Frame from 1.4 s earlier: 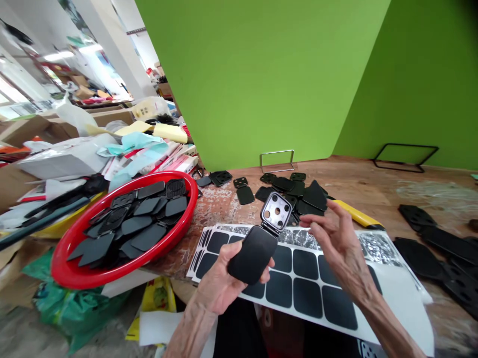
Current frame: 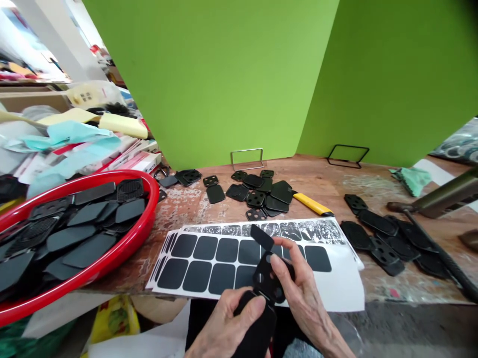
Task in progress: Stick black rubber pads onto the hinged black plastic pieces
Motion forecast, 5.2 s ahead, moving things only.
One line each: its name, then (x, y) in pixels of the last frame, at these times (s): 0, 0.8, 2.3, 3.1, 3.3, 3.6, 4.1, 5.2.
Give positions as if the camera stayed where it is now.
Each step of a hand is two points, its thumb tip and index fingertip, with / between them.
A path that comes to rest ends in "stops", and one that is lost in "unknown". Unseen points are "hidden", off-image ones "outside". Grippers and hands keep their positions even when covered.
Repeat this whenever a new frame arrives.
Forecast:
hinged black plastic piece: (261, 300) (226, 266) (235, 263) (245, 271) stops
black rubber pad: (262, 237) (295, 226) (283, 293) (269, 307) (263, 305) (256, 302) (252, 301) (250, 299)
left hand: (266, 294)/(268, 323) (229, 259)/(234, 267) (218, 243)/(244, 250) (231, 252)/(256, 257) stops
right hand: (274, 257)/(271, 246) (300, 273)/(300, 242) (302, 286)/(301, 261) (286, 293)/(283, 307) (277, 288)/(279, 308) (274, 289)/(266, 295) (269, 288)/(262, 293) (266, 290)/(266, 304)

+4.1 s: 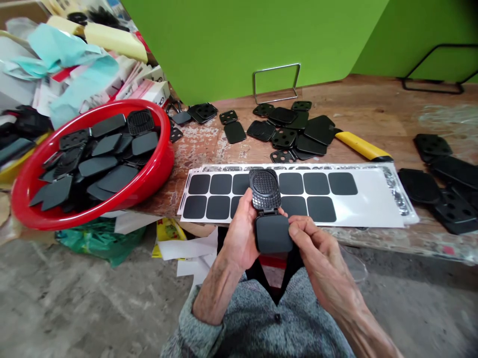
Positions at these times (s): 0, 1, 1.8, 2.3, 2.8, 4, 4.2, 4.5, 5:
hinged black plastic piece: (268, 209) (268, 208) (267, 206) (212, 183) hidden (100, 146) stops
black rubber pad: (273, 234) (271, 232) (270, 229) (213, 203) hidden (95, 161) stops
black rubber pad: (343, 183) (343, 183) (343, 183) (343, 183) (343, 183) (346, 178) (344, 180) (418, 181) (390, 217)
left hand: (253, 190)/(283, 196) (252, 190)/(278, 195) (249, 189)/(276, 193) (183, 163)/(200, 162) (104, 139)/(99, 129) (315, 200)/(317, 178) (316, 200)/(317, 178) (307, 189)/(312, 173) (263, 144)/(268, 132)
right hand: (294, 225)/(284, 228) (289, 226)/(288, 237) (289, 228)/(287, 235) unknown

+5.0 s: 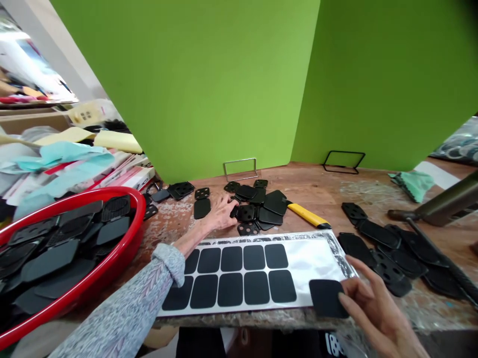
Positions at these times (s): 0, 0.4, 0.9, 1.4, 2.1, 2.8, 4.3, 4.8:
hinged black plastic piece: (238, 211) (241, 218) (231, 263) (220, 289) (222, 287) (229, 292) (228, 292) (223, 292)
black rubber pad: (329, 298) (303, 265) (270, 238) (249, 268) (252, 320) (231, 329) (228, 325) (224, 324)
left hand: (234, 219)/(239, 208) (236, 229)/(240, 213) (209, 260)/(210, 255) (217, 267)/(222, 278) (207, 266)/(230, 270) (214, 266)/(234, 268) (213, 268)/(234, 267) (208, 270)/(231, 265)
right hand: (349, 295)/(346, 263) (317, 266)/(317, 268) (265, 266)/(282, 248) (246, 305)/(263, 277) (279, 326)/(280, 332) (256, 319)/(259, 342) (250, 320)/(252, 335) (250, 320)/(258, 311)

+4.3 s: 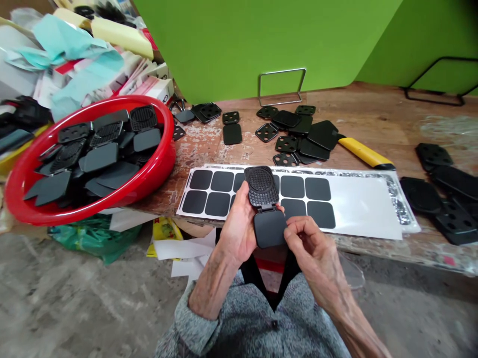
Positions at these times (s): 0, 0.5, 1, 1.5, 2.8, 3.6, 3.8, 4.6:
hinged black plastic piece: (265, 206) (259, 205) (231, 194) hidden (78, 149) stops
black rubber pad: (270, 229) (264, 227) (234, 217) hidden (79, 162) stops
hinged black plastic piece: (300, 147) (300, 147) (300, 147) (300, 147) (300, 147) (302, 140) (297, 168) (306, 203)
black rubber pad: (321, 214) (321, 214) (321, 214) (321, 214) (324, 212) (405, 198) (403, 125) (321, 146)
left hand: (249, 183)/(273, 186) (244, 185)/(269, 184) (216, 174)/(221, 171) (63, 120)/(33, 98) (288, 210)/(296, 194) (289, 144)/(294, 142) (290, 169)/(292, 177) (307, 217)/(301, 222)
right hand: (287, 230)/(288, 240) (287, 230)/(296, 224) unknown

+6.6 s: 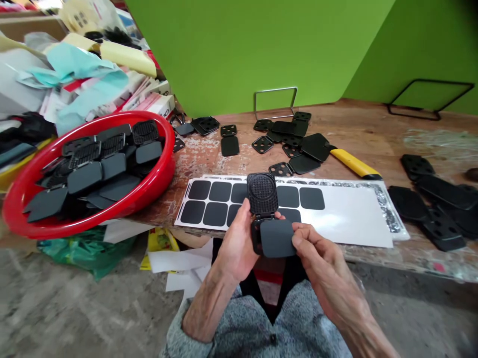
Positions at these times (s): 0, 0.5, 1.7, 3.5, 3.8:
hinged black plastic piece: (265, 213) (268, 215) (266, 213) (25, 154) (25, 154)
black rubber pad: (277, 239) (272, 236) (269, 235) (3, 169) (3, 169)
left hand: (250, 200)/(277, 205) (252, 201)/(277, 204) (251, 201)/(277, 206) (227, 179)/(231, 170) (292, 210)/(293, 192)
right hand: (297, 235)/(296, 248) (291, 234)/(289, 243) (287, 233)/(287, 243) (310, 192)/(301, 189) (309, 192)/(300, 189)

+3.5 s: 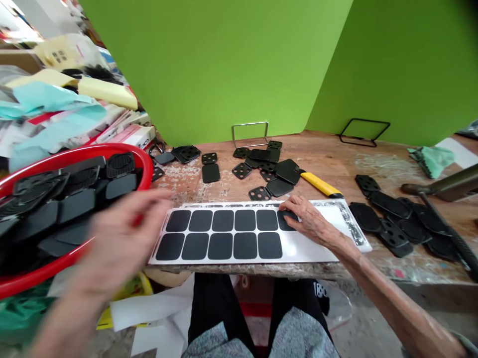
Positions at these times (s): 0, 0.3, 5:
left hand: (208, 213)/(212, 203) (273, 234)/(274, 216) (32, 158)/(36, 160)

